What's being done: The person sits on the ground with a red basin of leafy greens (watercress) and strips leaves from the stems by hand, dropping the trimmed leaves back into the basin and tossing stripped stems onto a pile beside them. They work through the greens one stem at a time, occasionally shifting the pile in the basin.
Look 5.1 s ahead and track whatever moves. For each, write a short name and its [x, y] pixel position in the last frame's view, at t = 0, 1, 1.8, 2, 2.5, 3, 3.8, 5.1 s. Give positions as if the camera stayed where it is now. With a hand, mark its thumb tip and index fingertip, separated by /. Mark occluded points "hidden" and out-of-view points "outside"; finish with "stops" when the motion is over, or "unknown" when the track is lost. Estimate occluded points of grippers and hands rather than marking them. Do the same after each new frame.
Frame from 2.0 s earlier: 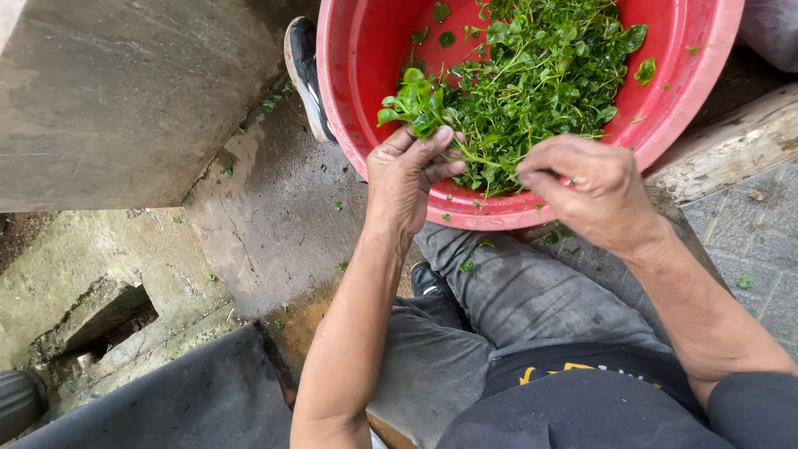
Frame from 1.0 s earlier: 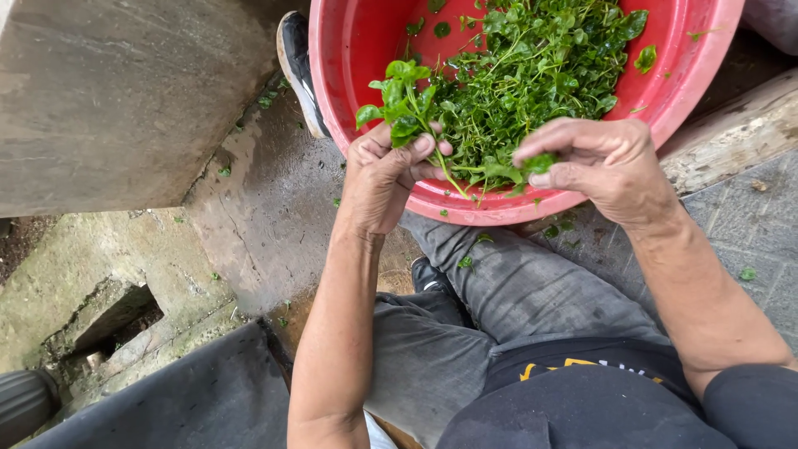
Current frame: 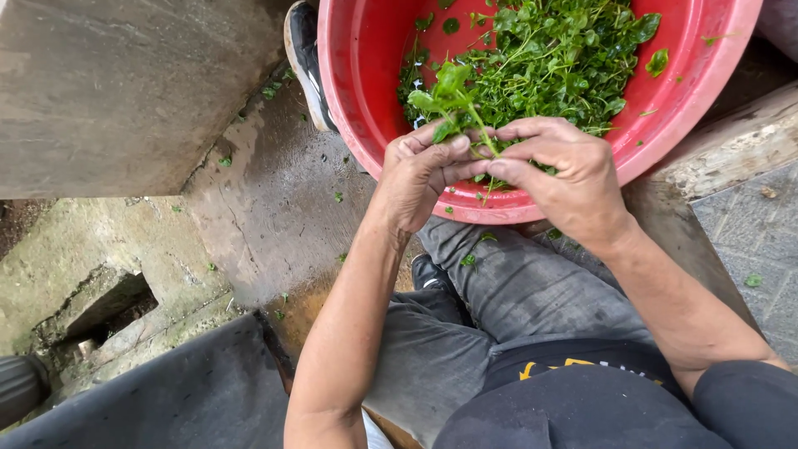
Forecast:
watercress sprig: [456, 105] [513, 84] [479, 109] [476, 122] [461, 144] [465, 127] [486, 137] [443, 124]
left hand: [462, 139]/[473, 118] [459, 127]/[473, 127] [460, 136]/[475, 134] [467, 142]/[483, 135] [452, 135]/[475, 132] [478, 151]/[478, 137] [488, 159]/[498, 153] [461, 138]/[463, 135]
right hand: [501, 170]/[498, 156] [509, 160]/[512, 142] [523, 156]/[523, 142] [517, 160]/[512, 145] [529, 154]/[522, 141] [510, 174]/[520, 135] [520, 163]/[518, 138] [477, 173]/[472, 163]

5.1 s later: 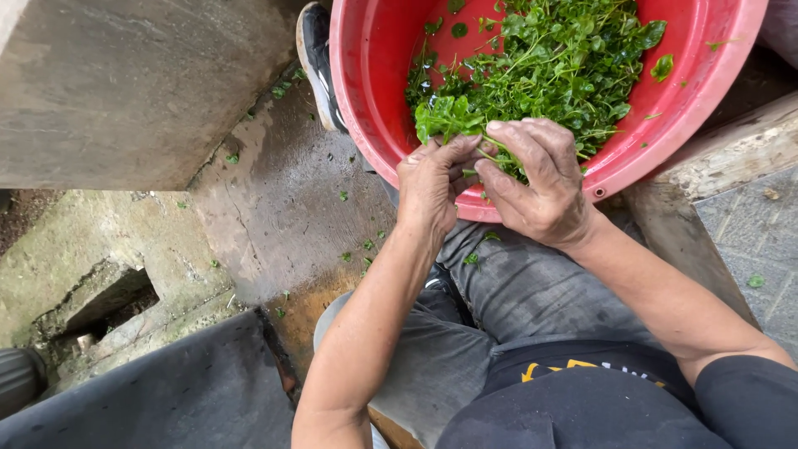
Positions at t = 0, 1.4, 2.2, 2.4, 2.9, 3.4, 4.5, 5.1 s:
watercress sprig: [454, 122] [473, 109] hidden hidden hidden hidden hidden hidden
left hand: [470, 137]/[472, 135] [475, 133]/[475, 130] [471, 166]/[483, 158] [459, 163]/[468, 155] [409, 174]/[386, 117] [425, 172]/[412, 141] [424, 170]/[417, 152] [432, 154]/[429, 145]
right hand: [486, 170]/[482, 160] [541, 181]/[544, 165] outside outside [549, 141]/[529, 140] [581, 115]/[568, 118] [525, 44]/[520, 43] [517, 85]/[512, 73]

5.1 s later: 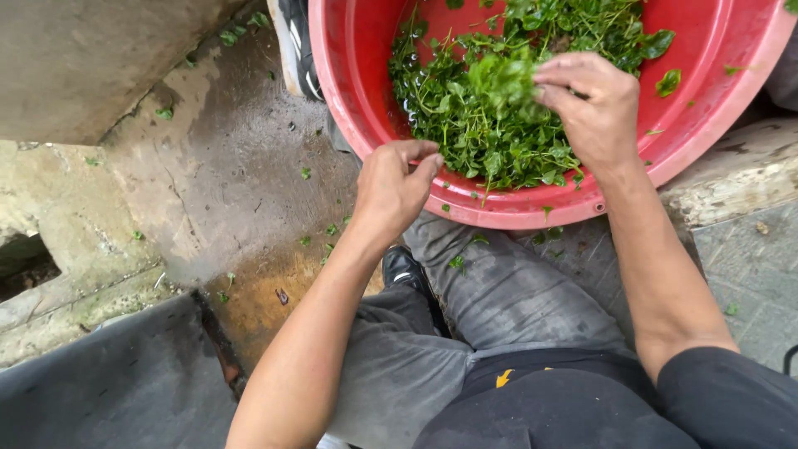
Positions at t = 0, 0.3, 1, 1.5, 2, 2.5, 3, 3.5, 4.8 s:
watercress sprig: [506, 82] [505, 97] [525, 112] [509, 97] [504, 97] [453, 71] [501, 93] [483, 84] hidden
left hand: [435, 161]/[429, 148] [486, 139]/[489, 153] [511, 170]/[509, 131] [498, 148]/[501, 133] [490, 145]/[491, 137] [453, 111]/[454, 107] [501, 141]/[499, 133] [488, 128]/[489, 120] [459, 155]/[464, 148]
right hand: [540, 97]/[537, 82] [534, 123]/[518, 112] [535, 178]/[535, 160] [534, 185]/[538, 167] [512, 172]/[533, 135] [565, 179]/[563, 152] [541, 173]/[545, 159] [560, 173]/[566, 145] outside

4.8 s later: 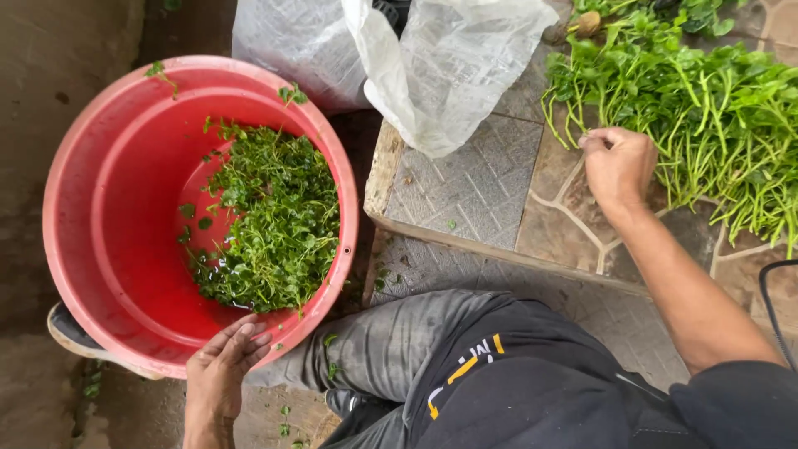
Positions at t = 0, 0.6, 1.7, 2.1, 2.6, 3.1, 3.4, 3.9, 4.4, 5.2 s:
watercress sprig: hidden hidden [228, 309] [199, 310] [195, 316] [196, 307] [193, 305] [176, 315] [185, 314] [175, 317]
left hand: [243, 330]/[251, 318] [224, 346]/[217, 342] [252, 333]/[258, 317] [227, 323]/[235, 309] [213, 317]/[219, 316] [215, 310]/[231, 310] [217, 305]/[228, 300] [194, 314]/[204, 300] [202, 314]/[217, 298] [200, 311]/[211, 294]
right hand: [592, 135]/[586, 132] [325, 243]/[326, 235] [271, 289]/[262, 289] [246, 308]/[238, 306] [246, 318]/[240, 314] [227, 312]/[221, 305] [221, 325]/[202, 306] [247, 356]/[238, 356] [231, 314]/[217, 306] [246, 343]/[229, 342]

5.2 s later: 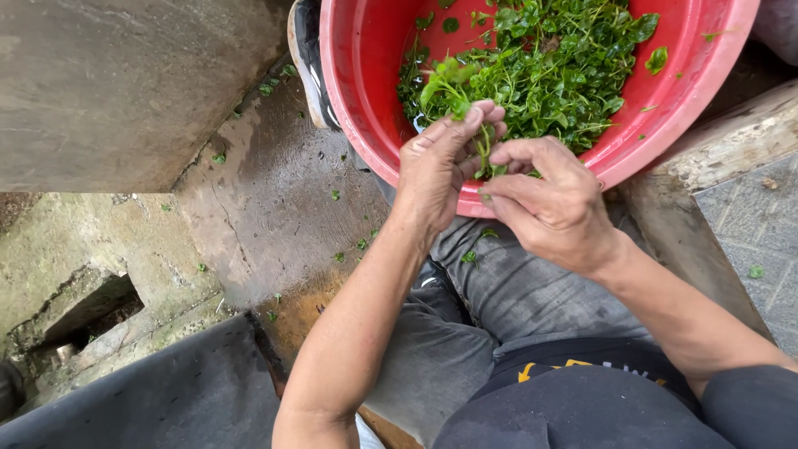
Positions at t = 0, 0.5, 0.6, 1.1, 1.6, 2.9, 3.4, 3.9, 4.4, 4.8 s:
watercress sprig: [459, 102] [493, 106] [474, 96] [525, 121] hidden hidden hidden hidden hidden hidden
watercress sprig: hidden hidden hidden hidden hidden [521, 60] [489, 79] [462, 72] [566, 134] [564, 146]
left hand: [474, 117]/[487, 108] [498, 129]/[513, 116] [488, 118]/[504, 107] [538, 150]/[547, 130] [485, 158]/[495, 144] [437, 135]/[432, 104] [462, 130]/[467, 117] [465, 109]/[471, 109] [450, 128]/[447, 117] [513, 181]/[519, 162]
right hand: [498, 188]/[496, 176] [519, 173]/[521, 165] [520, 179]/[522, 171] [549, 210]/[547, 198] outside [525, 102]/[520, 97] [532, 67]/[527, 49] [483, 135]/[483, 120] [619, 175]/[622, 183] [594, 197]/[600, 186]

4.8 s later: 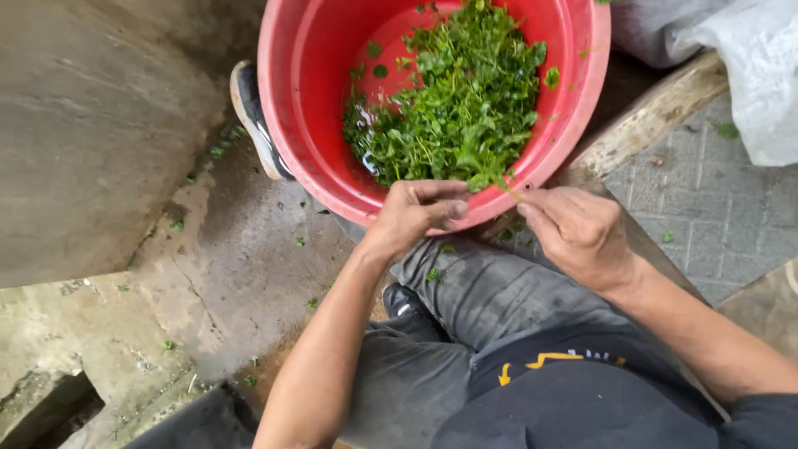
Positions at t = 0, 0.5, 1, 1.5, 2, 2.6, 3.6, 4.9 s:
watercress sprig: [489, 172] [487, 187] outside hidden hidden hidden hidden hidden
watercress sprig: hidden hidden hidden hidden hidden [421, 118] [373, 111] [345, 113]
left hand: [458, 209]/[460, 192] [483, 210]/[489, 195] [384, 188]/[390, 175] [374, 194]/[365, 161] [361, 209]/[340, 181] [419, 161]/[409, 145] [383, 148]/[388, 141] [365, 135]/[372, 134]
right hand: [524, 211]/[525, 200] [532, 240]/[536, 229] outside outside [464, 129]/[463, 119] [419, 89]/[421, 99] [397, 155]/[393, 132] [420, 122]/[431, 125]

